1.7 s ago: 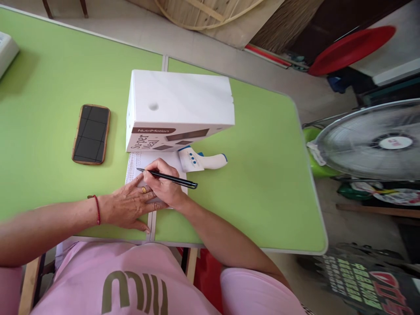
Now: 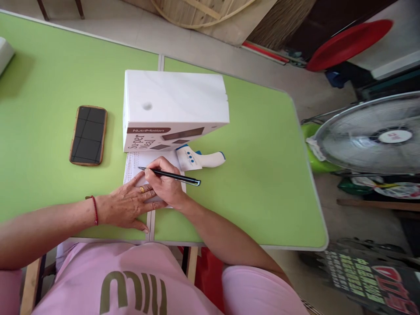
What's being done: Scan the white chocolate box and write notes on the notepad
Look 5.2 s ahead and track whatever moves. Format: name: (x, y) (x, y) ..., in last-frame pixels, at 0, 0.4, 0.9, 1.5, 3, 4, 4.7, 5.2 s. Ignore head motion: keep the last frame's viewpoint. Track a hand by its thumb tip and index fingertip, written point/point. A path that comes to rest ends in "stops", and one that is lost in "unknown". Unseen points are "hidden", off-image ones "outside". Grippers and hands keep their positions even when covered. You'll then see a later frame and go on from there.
white chocolate box: (173, 110) (173, 110) (173, 110) (173, 110) (166, 113) (159, 126) stops
black pen: (170, 175) (169, 175) (169, 176) (168, 175) (177, 194) (182, 212) stops
white and blue handheld scanner: (198, 159) (198, 159) (198, 159) (198, 159) (198, 159) (197, 161) (172, 183) (170, 181)
left hand: (148, 231)/(167, 204) (147, 231)/(166, 204) (147, 231)/(167, 203) (149, 227)/(167, 204) (143, 153)/(123, 115) (143, 160)/(136, 134) (142, 159)/(138, 135) (143, 159)/(139, 137)
right hand: (147, 170)/(150, 173) (147, 170)/(150, 173) (148, 169)/(150, 173) (146, 169)/(149, 173) (165, 196)/(167, 183) (208, 165)/(195, 150) (161, 201)/(165, 194) (160, 196)/(164, 192)

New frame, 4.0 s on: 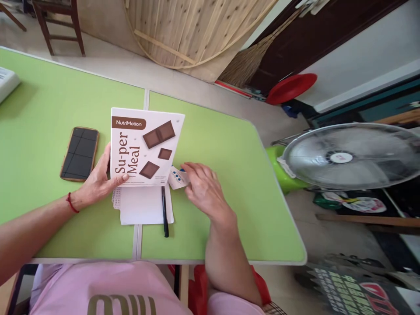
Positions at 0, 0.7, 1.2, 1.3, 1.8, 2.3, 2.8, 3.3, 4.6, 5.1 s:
white chocolate box: (144, 147) (145, 147) (145, 148) (145, 148) (145, 147) (145, 145) (146, 148) (152, 150) (171, 141) (171, 141)
black pen: (165, 211) (165, 211) (165, 211) (165, 211) (165, 211) (165, 211) (165, 211) (165, 211) (166, 198) (155, 201)
white and blue handheld scanner: (181, 178) (157, 197) (154, 196) (155, 196) (156, 196) (157, 195) (186, 169) (185, 175) stops
left hand: (131, 176)/(126, 152) (130, 175)/(127, 154) (131, 175)/(127, 156) (131, 175)/(128, 156) (132, 175)/(130, 152) (131, 174)/(129, 152) (131, 176)/(126, 152) (131, 182)/(120, 149) (139, 247)/(154, 223) (139, 274)/(160, 224)
right hand: (192, 182)/(179, 168) (147, 215)/(151, 208) (146, 210)/(150, 207) (146, 209)/(150, 207) (146, 210)/(149, 207) (147, 210)/(150, 205) (185, 180)/(184, 167) (188, 179)/(179, 170) (156, 197)/(147, 195) (136, 195)/(134, 189)

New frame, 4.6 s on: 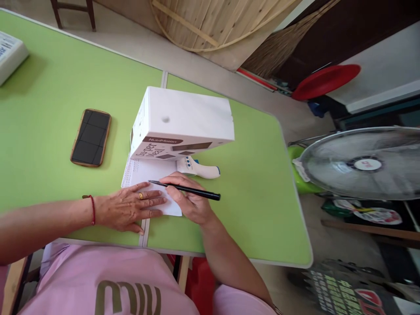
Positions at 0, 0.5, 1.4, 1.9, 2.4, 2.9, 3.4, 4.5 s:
black pen: (185, 189) (172, 184) (176, 185) (172, 187) (170, 188) (171, 188) (171, 188) (176, 189)
left hand: (144, 233)/(161, 212) (143, 258)/(166, 214) (147, 253)/(169, 214) stops
right hand: (168, 187)/(158, 184) (147, 183)/(145, 177) (152, 176)/(153, 181) (146, 176)/(149, 180) (144, 176)/(148, 181) (146, 176)/(149, 181) (148, 176)/(150, 181) (151, 177)/(154, 183)

